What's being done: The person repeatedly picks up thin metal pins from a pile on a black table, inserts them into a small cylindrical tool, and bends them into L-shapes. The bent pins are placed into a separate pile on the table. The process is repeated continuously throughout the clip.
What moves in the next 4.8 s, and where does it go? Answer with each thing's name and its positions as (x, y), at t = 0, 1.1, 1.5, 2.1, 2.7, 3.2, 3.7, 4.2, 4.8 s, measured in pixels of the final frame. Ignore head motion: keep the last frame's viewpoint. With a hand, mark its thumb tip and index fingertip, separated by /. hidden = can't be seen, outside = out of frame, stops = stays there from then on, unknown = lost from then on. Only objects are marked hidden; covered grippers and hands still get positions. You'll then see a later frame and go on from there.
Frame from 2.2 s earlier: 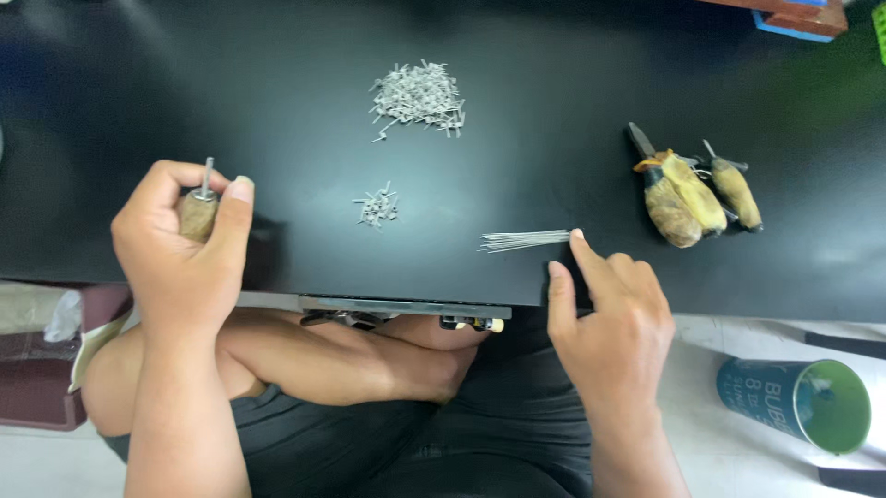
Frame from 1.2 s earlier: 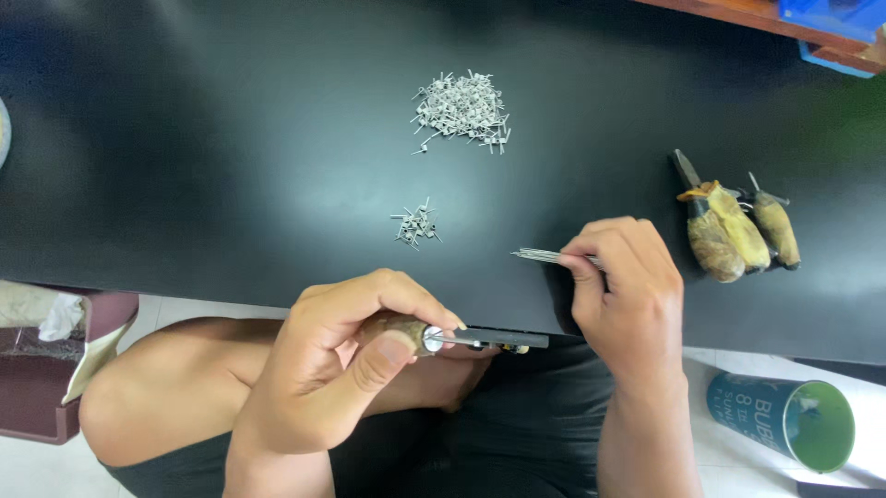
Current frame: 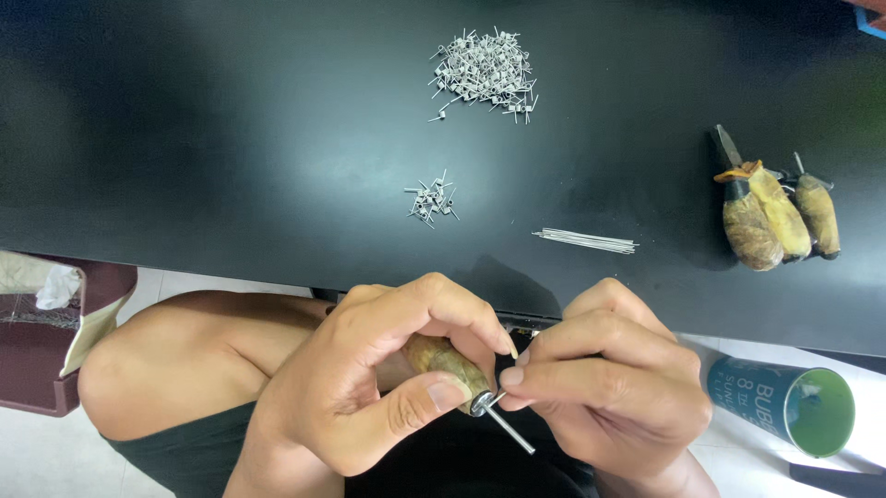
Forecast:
wooden-handled tool with metal rod: (461, 382) (475, 339) (479, 329) (473, 329) (493, 352) (491, 320) (485, 304) stops
small black cylindrical bending tool: hidden (621, 312) (564, 332) (559, 326) (528, 348) (540, 322) (533, 307) (530, 308) (542, 310)
thin metal pin: (498, 397) (530, 283) (510, 269) (499, 265) (513, 299) (508, 271) (507, 283) (507, 291) (510, 297)
left hand: (465, 385)/(501, 347) (477, 323)/(514, 318) (468, 314)/(508, 295) (465, 313)/(498, 298) (487, 341)/(521, 327) (481, 307)/(488, 323) (469, 292)/(472, 310) (468, 288)/(477, 302) (497, 289)/(519, 289)
right hand: (510, 377)/(506, 383) (592, 331)/(590, 293) (536, 334)/(547, 305) (557, 326)/(583, 321) (537, 359)/(537, 364) (551, 346)/(535, 306) (546, 321)/(542, 290) (542, 325)/(539, 290) (567, 315)/(562, 333)

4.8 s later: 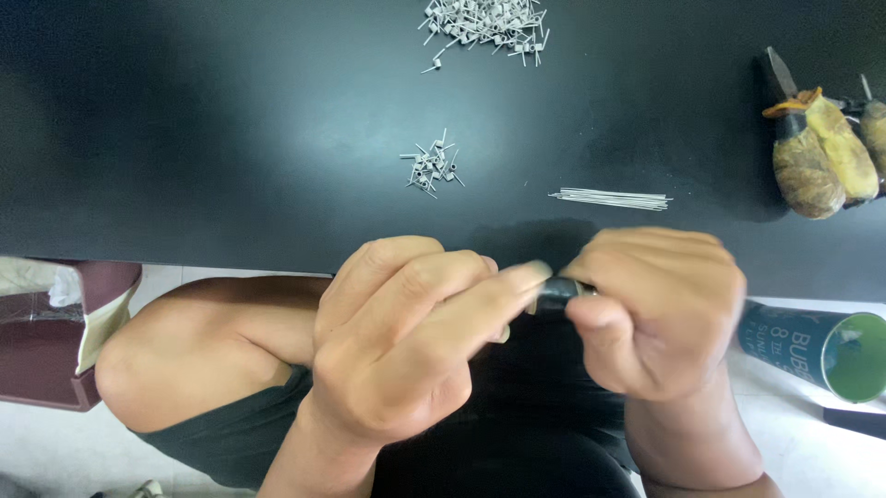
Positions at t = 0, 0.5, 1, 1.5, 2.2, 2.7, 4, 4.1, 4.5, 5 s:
wooden-handled tool with metal rod: (495, 294) (498, 295) (393, 240) (389, 255) (469, 362) (471, 358) (486, 331) (489, 329) (450, 315) (453, 307)
small black cylindrical bending tool: (556, 293) (555, 290) (670, 206) hidden hidden hidden (538, 322) (542, 319) (546, 303) (545, 294)
thin metal pin: (518, 282) (521, 289) (421, 217) hidden hidden hidden hidden hidden hidden hidden
left hand: (502, 275)/(527, 274) (487, 291)/(461, 344) (422, 224)/(403, 218) (384, 250)/(391, 209) (467, 361)/(521, 288) (478, 367)/(515, 300) (486, 326)/(504, 292) (492, 324)/(505, 289) (492, 294)/(527, 278) (472, 269)/(530, 262)
right hand: (586, 304)/(582, 314) (581, 306)/(556, 308) (636, 202)/(637, 191) (600, 188)/(599, 207) (531, 329)/(519, 363) (549, 375)/(524, 359) (546, 347)/(570, 321) (558, 341)/(572, 321) (580, 288)/(559, 338) (574, 282)/(568, 339)

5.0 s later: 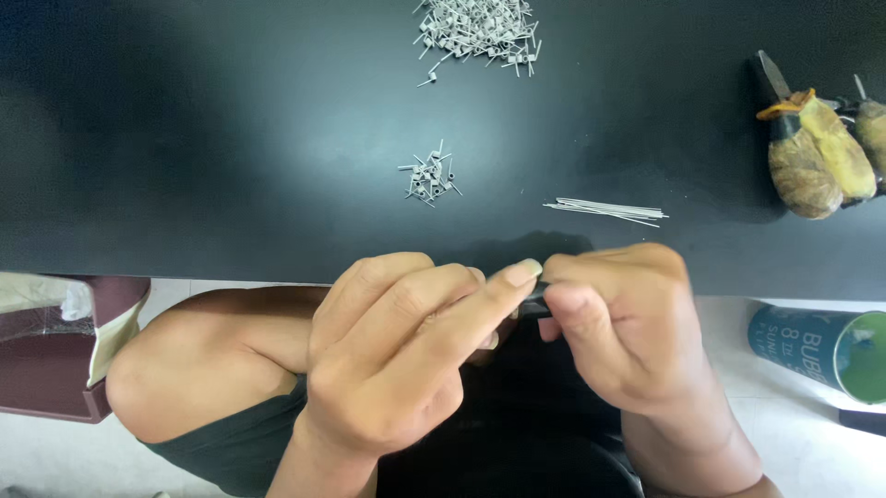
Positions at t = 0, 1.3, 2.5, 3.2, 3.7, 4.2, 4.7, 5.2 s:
wooden-handled tool with metal rod: (446, 313) (488, 288) (394, 272) (461, 356) (461, 355) (452, 315) (441, 294) (466, 323)
small black cylindrical bending tool: (537, 299) (536, 283) hidden hidden hidden (589, 258) (537, 281) (521, 311)
thin metal pin: hidden hidden hidden (502, 372) (496, 376) (487, 245) (456, 240) (493, 362)
left hand: (463, 275)/(519, 268) (469, 275)/(478, 280) (406, 278)/(419, 218) (467, 355)/(523, 283) (471, 362)/(524, 290) (443, 301)/(487, 273) (431, 287)/(461, 257) (463, 324)/(482, 284)
right hand: (563, 286)/(563, 342) (521, 293)/(529, 264) (607, 170)/(609, 200) (507, 335)/(511, 354) (505, 345)/(503, 355) (574, 278)/(570, 236) (529, 264)/(514, 281) (502, 341)/(537, 311)

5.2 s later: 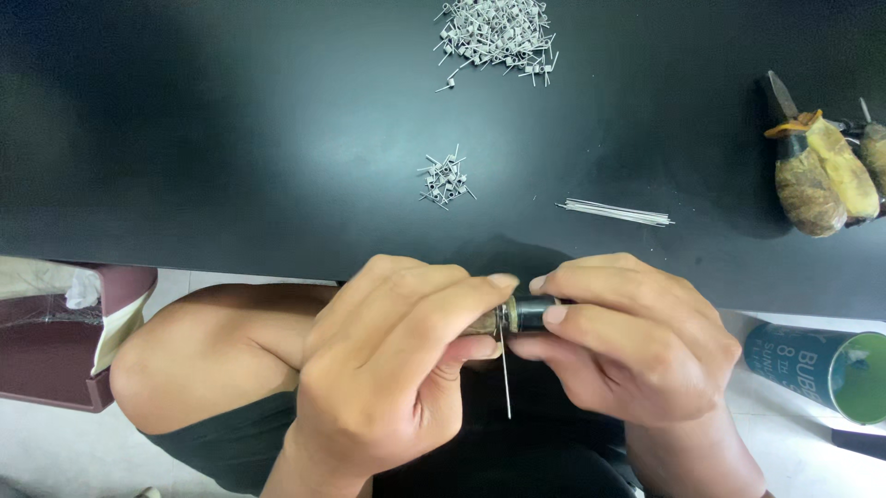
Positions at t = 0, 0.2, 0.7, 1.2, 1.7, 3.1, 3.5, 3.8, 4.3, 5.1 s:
wooden-handled tool with metal rod: (483, 322) (492, 310) (489, 300) (494, 295) (503, 297) (390, 233) (413, 266) (472, 311) (484, 357) (473, 308)
small black cylindrical bending tool: (533, 314) (541, 312) (538, 301) (538, 297) (541, 295) hidden hidden hidden hidden (590, 301)
thin metal pin: (505, 362) (504, 259) (513, 288) (513, 330) (508, 324) hidden hidden hidden hidden hidden
thin metal pin: hidden hidden hidden hidden hidden hidden hidden hidden (512, 382) (505, 242)
left hand: (482, 322)/(499, 285) (485, 310)/(484, 318) (471, 289)/(477, 301) (470, 287)/(483, 294) (473, 285)/(502, 282) (414, 210)/(397, 220) (425, 269)/(438, 221) (478, 315)/(517, 260) (497, 361)/(547, 303) (462, 293)/(500, 274)
right hand: (513, 343)/(548, 314) (556, 338)/(540, 291) (546, 318)/(546, 281) (550, 308)/(553, 275) (572, 284)/(561, 278) (603, 197)/(609, 210) (614, 190)/(621, 212) (596, 260)/(586, 284) (531, 341)/(520, 363) (551, 315)/(565, 279)

